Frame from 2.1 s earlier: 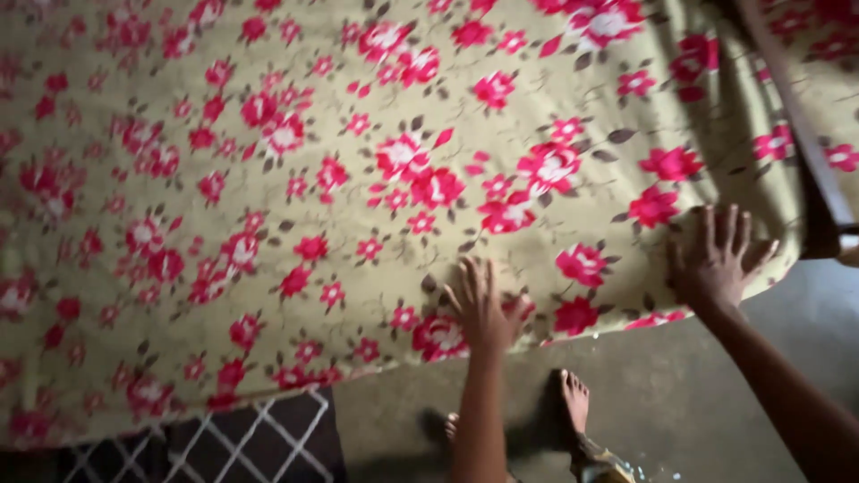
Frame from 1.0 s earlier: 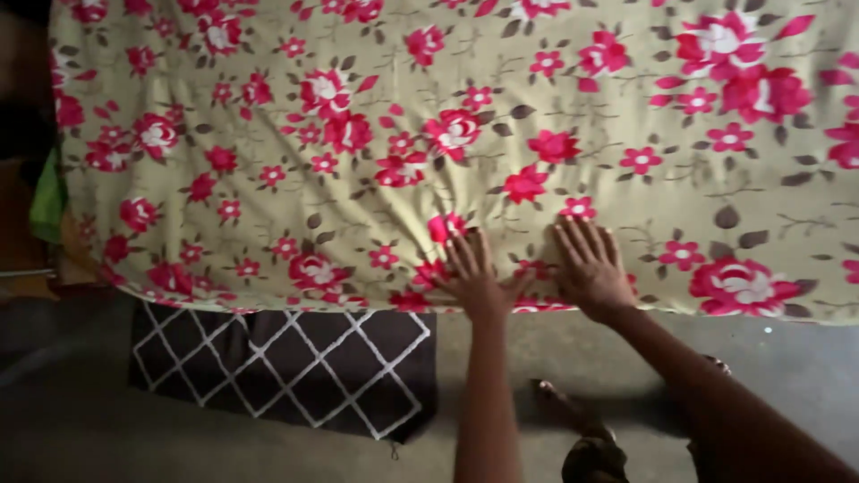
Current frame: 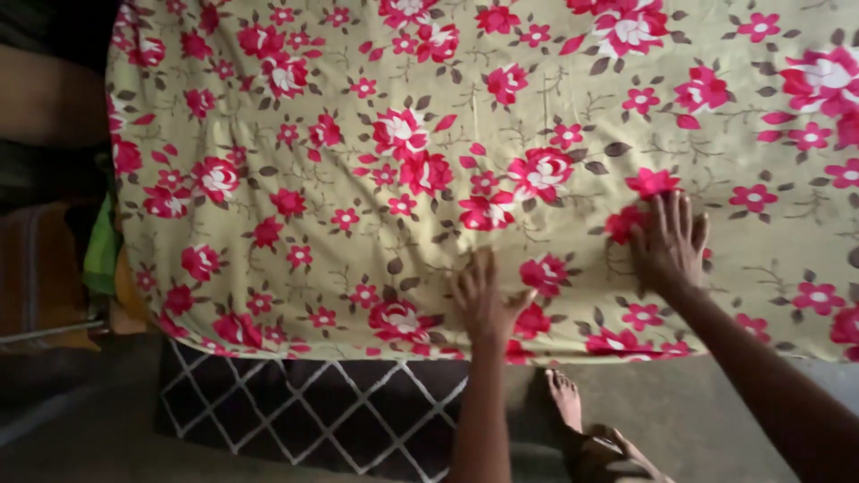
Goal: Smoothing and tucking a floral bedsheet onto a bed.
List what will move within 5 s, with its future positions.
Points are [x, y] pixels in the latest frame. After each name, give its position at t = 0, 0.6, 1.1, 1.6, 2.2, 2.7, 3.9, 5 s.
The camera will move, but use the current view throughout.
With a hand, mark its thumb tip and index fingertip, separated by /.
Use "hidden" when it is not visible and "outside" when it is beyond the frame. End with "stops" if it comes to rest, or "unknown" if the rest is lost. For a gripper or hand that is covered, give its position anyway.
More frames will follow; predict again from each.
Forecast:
floral bedsheet: [483, 174] [446, 181] [440, 186] [389, 215] [343, 222] [339, 234] [304, 234] [284, 253]
left hand: [537, 289]/[486, 247] [466, 266]/[435, 241] [478, 251]/[449, 212] [354, 267]/[321, 242] [252, 277]/[187, 280] [232, 265]/[257, 266] [184, 313]/[211, 311] [165, 360]/[199, 347]
right hand: [631, 227]/[659, 191] [486, 255]/[487, 214] [525, 218]/[538, 187] [383, 259]/[391, 223] [329, 250]/[338, 227] [231, 311]/[254, 297] [256, 297]/[257, 271] [218, 322]/[220, 301]

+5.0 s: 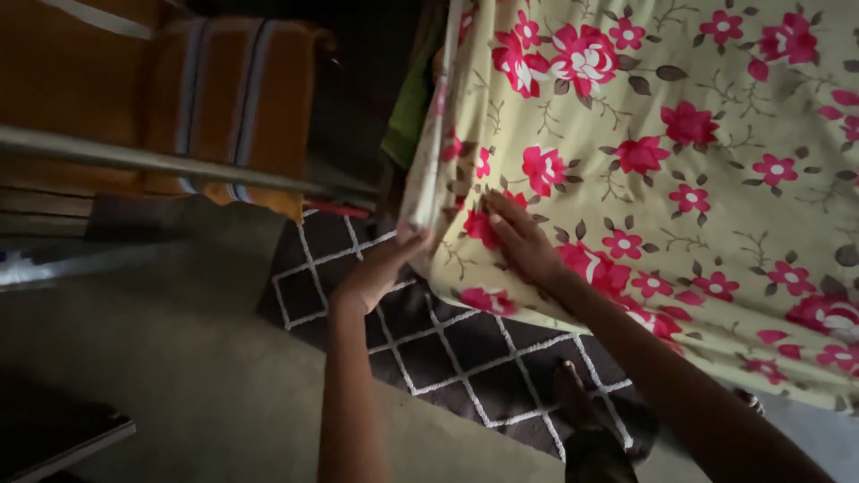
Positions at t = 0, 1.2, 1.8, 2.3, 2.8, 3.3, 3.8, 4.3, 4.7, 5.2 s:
floral bedsheet: [644, 174] [697, 172] [752, 154] [795, 157] outside outside outside outside outside outside
left hand: [420, 238]/[425, 235] [569, 239]/[563, 204] [787, 360]/[792, 314] outside outside outside outside outside outside outside
right hand: [492, 220]/[486, 196] [661, 267]/[669, 235] [849, 395]/[835, 384] outside outside outside outside outside outside outside

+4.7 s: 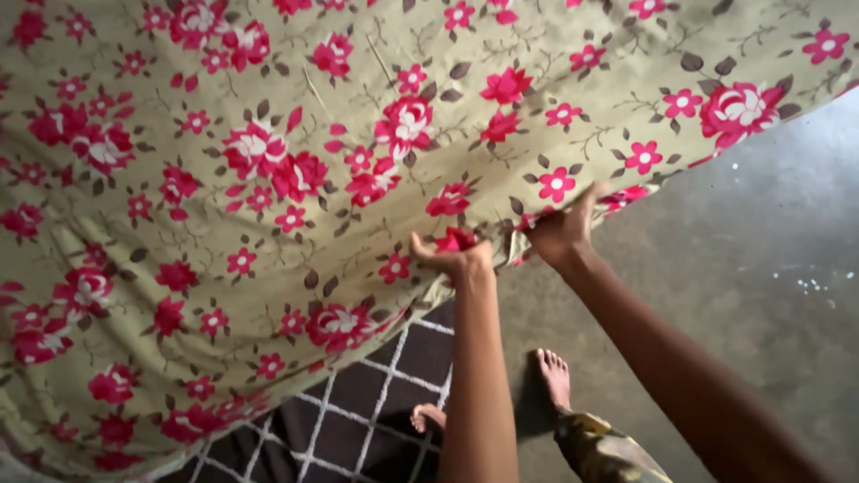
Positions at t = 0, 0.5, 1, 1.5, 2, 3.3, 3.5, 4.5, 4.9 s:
floral bedsheet: [349, 174] [359, 164] [345, 169] [332, 181] [341, 182] [305, 233] [305, 232] [305, 236] [319, 231]
left hand: [411, 232]/[430, 217] [407, 240]/[425, 212] [414, 249]/[428, 222] [404, 256]/[416, 230] [353, 308]/[371, 291] [341, 342]/[357, 319] [313, 358]/[334, 325] [262, 339]/[226, 374] [315, 334]/[276, 308]
right hand: [600, 182]/[537, 175] [569, 165]/[525, 158] [591, 171]/[551, 157] [513, 231]/[475, 227] [500, 251]/[451, 253] [423, 321]/[397, 307] [405, 340]/[379, 317] [393, 372]/[381, 378] [395, 246]/[406, 209]

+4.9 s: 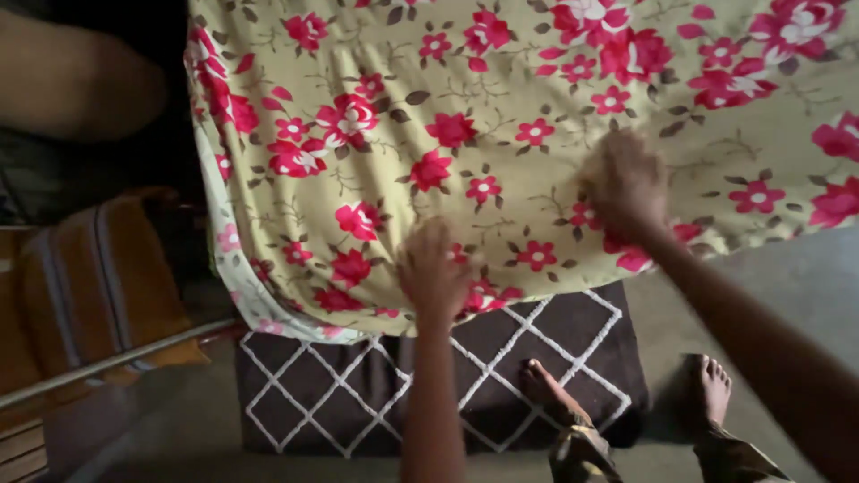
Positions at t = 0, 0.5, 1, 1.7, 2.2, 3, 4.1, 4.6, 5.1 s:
floral bedsheet: [510, 148] [488, 131] [497, 113] [495, 86] [452, 97] [457, 134] [478, 105] [469, 99] [477, 84]
left hand: [478, 257]/[443, 221] [375, 278]/[333, 252] [348, 266]/[289, 253] [342, 270]/[334, 267] [335, 272]/[309, 252] [284, 270]/[246, 236] [331, 226]/[349, 229] [318, 231]/[337, 225] [245, 206]/[269, 194]
right hand: [586, 181]/[607, 145] [445, 257]/[445, 212] [531, 150]/[550, 115] [412, 211]/[425, 172] [367, 265]/[373, 228] [464, 281]/[474, 280] [488, 255]/[481, 257] [503, 250]/[471, 226] [502, 222]/[476, 199]

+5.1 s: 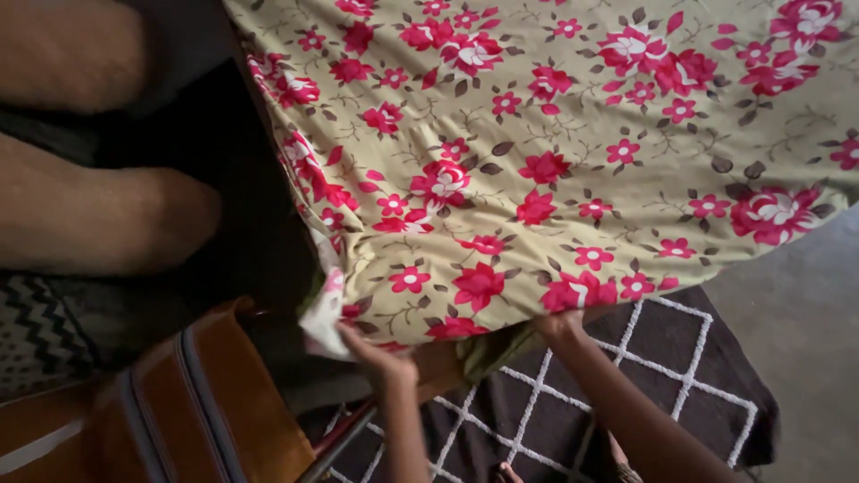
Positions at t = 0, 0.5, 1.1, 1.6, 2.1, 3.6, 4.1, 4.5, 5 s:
floral bedsheet: [530, 154] [530, 158] [518, 153] [535, 136] [517, 134] [467, 180] [469, 179] [477, 177] [484, 177]
left hand: [337, 327]/[346, 307] [316, 322]/[325, 327] [454, 302]/[412, 268] [418, 291]/[351, 279] [355, 260]/[307, 265] [380, 333]/[356, 346] [399, 348]/[374, 352] [415, 349]/[400, 351] [435, 344]/[405, 327]
right hand: [582, 274]/[544, 257] [548, 335]/[526, 327] [585, 230]/[597, 205] [484, 269]/[476, 242] [524, 189]/[551, 154] [380, 323]/[352, 329] [382, 324]/[370, 327] [398, 324]/[400, 320] [409, 328]/[393, 317]

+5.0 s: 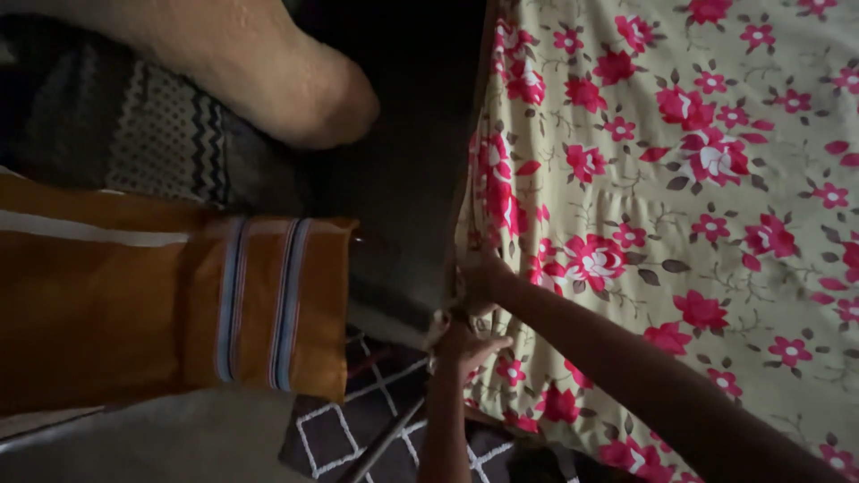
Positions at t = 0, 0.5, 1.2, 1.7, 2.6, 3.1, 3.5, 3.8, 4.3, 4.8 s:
floral bedsheet: [664, 235] [674, 230] [692, 178] [678, 177] [677, 201] [662, 216] [648, 202] [645, 199] [616, 200] [586, 206]
left hand: [509, 341]/[485, 300] [492, 323]/[485, 317] [443, 331]/[456, 323] [444, 323]/[451, 326] [445, 316]/[444, 306] [444, 320]/[452, 329] [448, 301]/[444, 291] [454, 293]/[453, 281] [460, 284]/[456, 268] [448, 271]/[452, 268]
right hand: [474, 292]/[466, 271] [465, 288]/[469, 271] [495, 259]/[488, 247] [581, 217]/[603, 189] [535, 253]/[552, 221] [531, 259]/[546, 225] [533, 243]/[547, 207] [539, 231]/[553, 196] [541, 236]/[542, 217] [527, 224]/[529, 207]

